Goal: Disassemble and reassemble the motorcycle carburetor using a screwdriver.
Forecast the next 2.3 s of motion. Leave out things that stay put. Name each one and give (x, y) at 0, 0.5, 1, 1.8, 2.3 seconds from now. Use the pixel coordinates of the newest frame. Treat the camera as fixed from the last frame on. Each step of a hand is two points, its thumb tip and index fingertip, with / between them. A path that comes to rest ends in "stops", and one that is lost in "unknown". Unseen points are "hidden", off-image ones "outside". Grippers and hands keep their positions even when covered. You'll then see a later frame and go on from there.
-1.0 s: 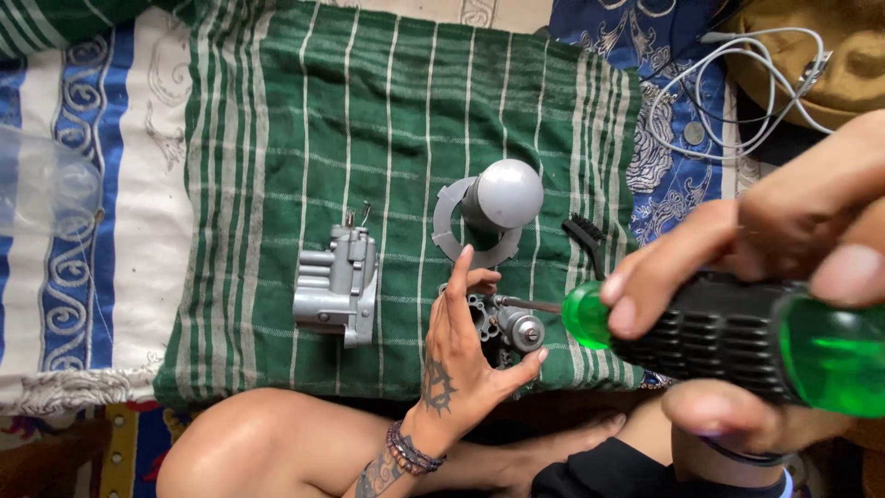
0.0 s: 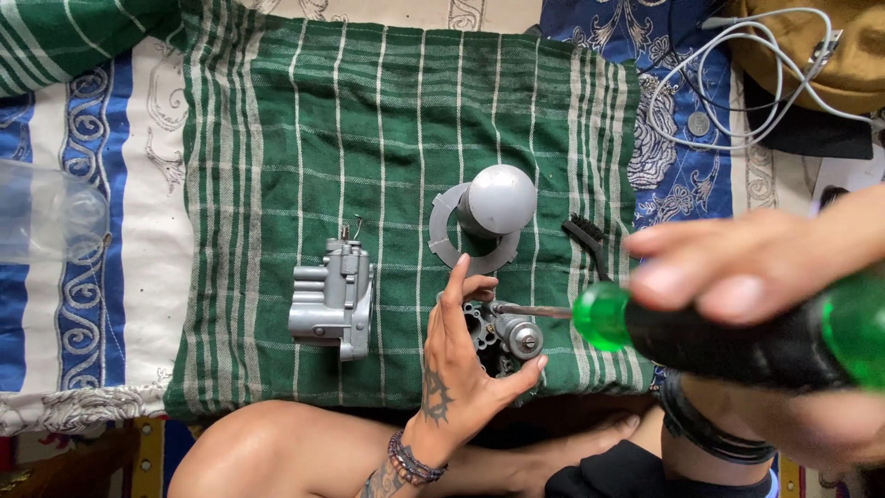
green and black screwdriver: (691, 336) (713, 369) (683, 414) (675, 315) (675, 356)
right hand: (836, 400)/(758, 255) outside/(832, 355) (884, 432)/(732, 401) (731, 347)/(690, 292) (771, 384)/(696, 322)

